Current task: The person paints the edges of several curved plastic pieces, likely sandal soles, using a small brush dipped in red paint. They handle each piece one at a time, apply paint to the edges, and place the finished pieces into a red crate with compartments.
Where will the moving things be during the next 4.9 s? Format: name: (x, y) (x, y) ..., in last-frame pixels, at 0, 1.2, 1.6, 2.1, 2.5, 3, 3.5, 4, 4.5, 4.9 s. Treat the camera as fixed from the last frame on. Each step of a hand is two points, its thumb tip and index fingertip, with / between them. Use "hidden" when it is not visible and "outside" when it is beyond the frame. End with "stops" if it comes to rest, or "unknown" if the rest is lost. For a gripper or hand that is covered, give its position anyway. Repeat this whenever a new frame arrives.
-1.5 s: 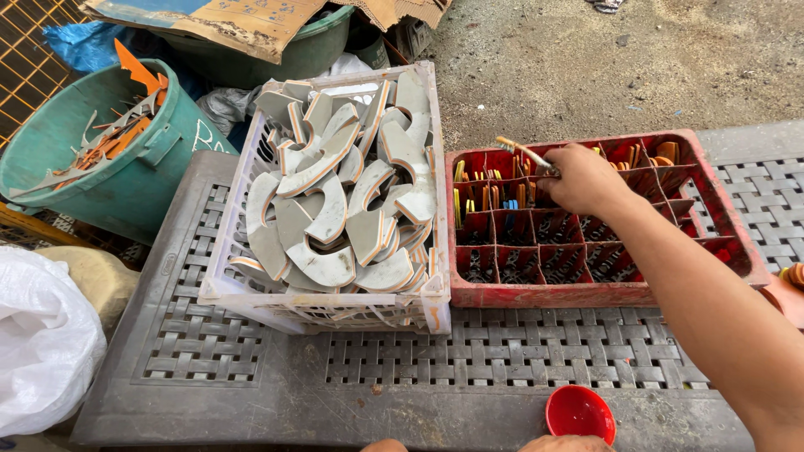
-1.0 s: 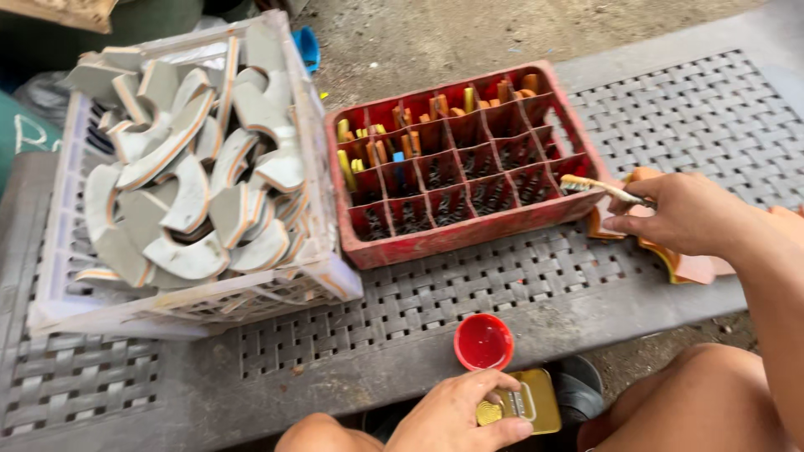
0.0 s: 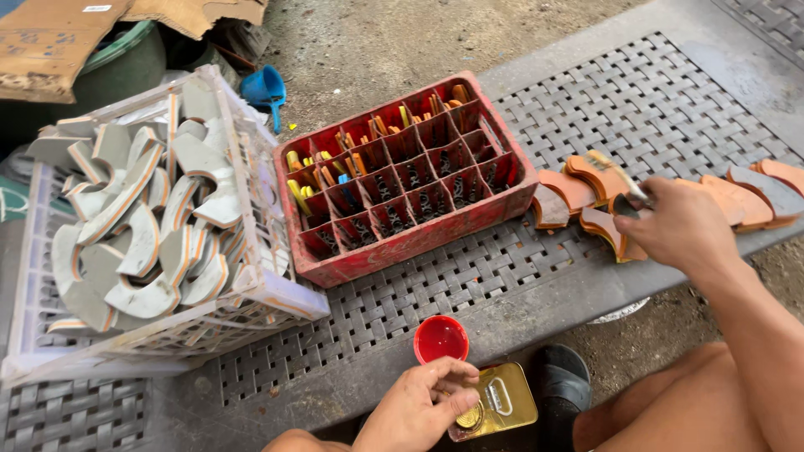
toothbrush with blue and white handle: (628, 183) (438, 219) (451, 214) (454, 329) (460, 330) (466, 368) (507, 314) (445, 288) (444, 266) (449, 227)
small stack of curved orange pieces: (626, 207) (408, 258) (420, 260) (353, 269) (360, 271) (362, 270) (343, 271) (397, 283) stops
left hand: (475, 392)/(475, 375) (409, 276)/(399, 265) (427, 301)/(408, 286) (354, 291)/(354, 288) (357, 294)/(357, 290) (361, 294)/(360, 293) (341, 293)/(344, 292) (374, 307)/(388, 277) (378, 321)/(387, 280) (375, 324)/(381, 284)
right hand: (611, 223)/(627, 199) (414, 250)/(415, 226) (433, 241)/(430, 209) (478, 329)/(467, 310) (495, 349)/(473, 329) (495, 374)/(479, 362) (529, 315)/(516, 315) (466, 301)/(451, 282) (459, 274)/(447, 254) (462, 249)/(454, 229)

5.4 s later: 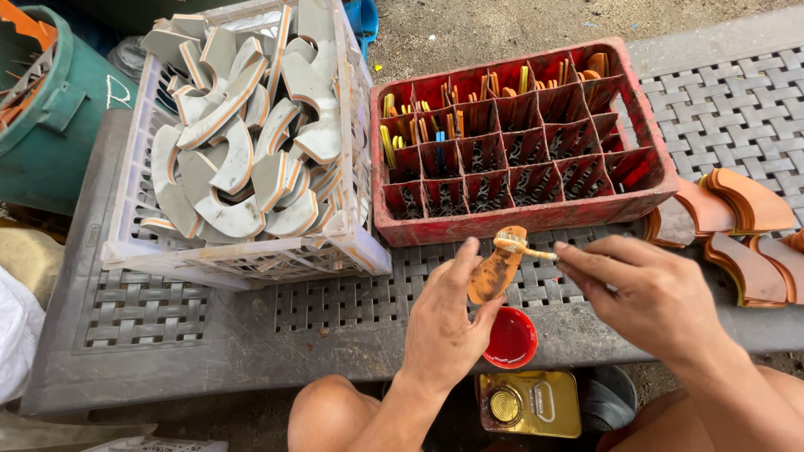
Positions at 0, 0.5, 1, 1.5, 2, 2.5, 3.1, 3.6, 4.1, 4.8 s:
toothbrush with blue and white handle: (543, 254) (533, 279) (566, 226) (629, 252) (590, 292) (545, 290) (570, 284) (581, 237) (559, 262) (547, 260)
small stack of curved orange pieces: (498, 266) (492, 263) (503, 263) (505, 282) (501, 269) (503, 296) (511, 306) (498, 296) (509, 303) (489, 267)
left hand: (499, 302)/(470, 243) (497, 299)/(464, 240) (497, 305)/(476, 249) (486, 311)/(486, 245) (503, 304)/(486, 242) (481, 312)/(524, 305) (494, 325)/(532, 316) (482, 319)/(523, 301) (508, 321)/(532, 305) (490, 298)/(467, 266)
right hand: (566, 275)/(559, 255) (561, 286)/(551, 262) (588, 251)/(586, 229) (574, 279)/(582, 220) (527, 310)/(544, 283) (566, 294)/(560, 287) (579, 287)/(565, 266) (586, 269)/(583, 248) (572, 270)/(569, 246) (559, 277)/(565, 258)

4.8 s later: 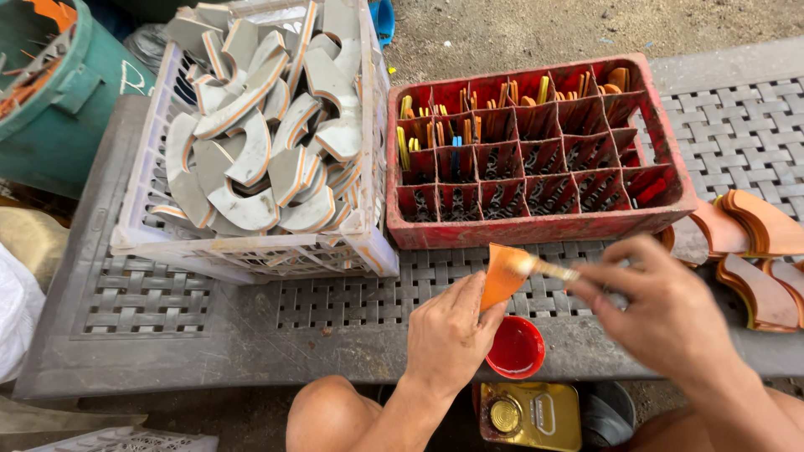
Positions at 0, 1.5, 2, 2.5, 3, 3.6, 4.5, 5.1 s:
toothbrush with blue and white handle: (560, 272) (622, 261) (600, 272) (614, 177) (512, 63) (487, 100) (491, 114) (500, 107)
small stack of curved orange pieces: (502, 276) (496, 269) (483, 288) (496, 222) (496, 125) (500, 127) (509, 132) (502, 152)
left hand: (502, 308)/(480, 274) (508, 306)/(496, 278) (476, 309)/(498, 278) (509, 320)/(522, 281) (551, 350)/(560, 346) (548, 363)/(558, 349) (556, 356)/(562, 354) (564, 370)/(565, 364)
right hand: (572, 290)/(579, 272) (549, 305)/(574, 273) (528, 310)/(537, 287) (533, 222)/(536, 202) (497, 117)/(503, 102) (502, 138)/(503, 127) (526, 126)/(514, 112) (497, 132)/(523, 119)

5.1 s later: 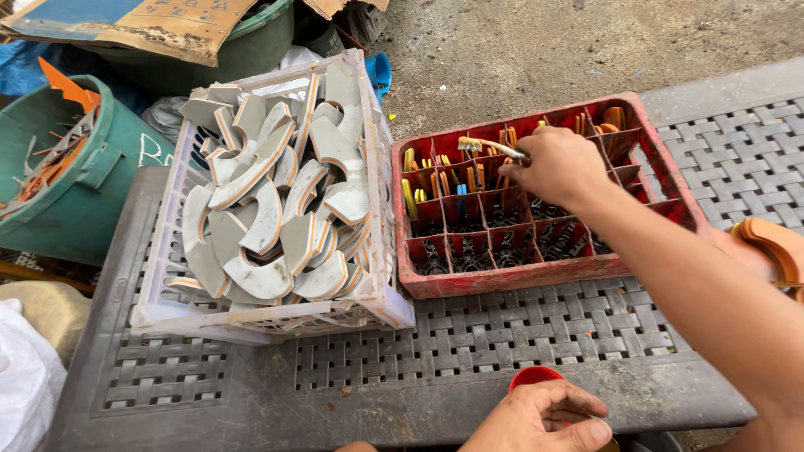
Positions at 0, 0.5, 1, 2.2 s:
toothbrush with blue and white handle: (502, 148) (494, 154) (488, 150) (489, 130)
small stack of curved orange pieces: (509, 192) (509, 194) (501, 194) (505, 175)
left hand: (601, 427)/(599, 415) (603, 444)/(603, 432) (604, 447)/(608, 432) (588, 448)/(605, 442)
right hand: (502, 173)/(526, 158) (499, 173)/(515, 160) (490, 176)/(505, 162) (503, 171)/(503, 159)

